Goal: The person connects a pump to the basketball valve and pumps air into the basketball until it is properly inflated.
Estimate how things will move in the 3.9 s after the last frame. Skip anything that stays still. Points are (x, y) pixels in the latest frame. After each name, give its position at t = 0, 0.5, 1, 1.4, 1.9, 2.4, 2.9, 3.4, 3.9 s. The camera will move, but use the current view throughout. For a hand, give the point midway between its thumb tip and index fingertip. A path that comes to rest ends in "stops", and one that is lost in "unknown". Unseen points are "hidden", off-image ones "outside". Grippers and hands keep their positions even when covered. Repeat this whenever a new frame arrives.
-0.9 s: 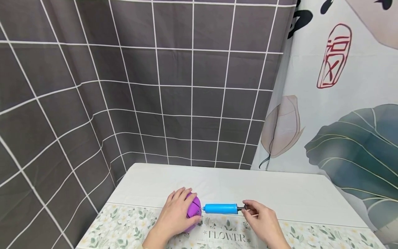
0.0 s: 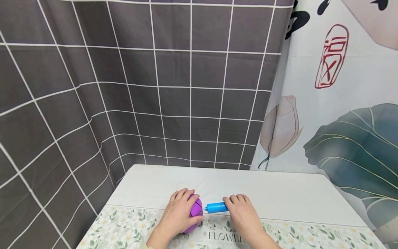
blue hand pump: (225, 206) (224, 207) (226, 208) (229, 209) (248, 202) (255, 206) (258, 205) (258, 206) (258, 209)
right hand: (230, 207) (219, 209) (222, 212) (224, 212) (244, 208) (256, 206) (260, 204) (259, 205) (258, 210)

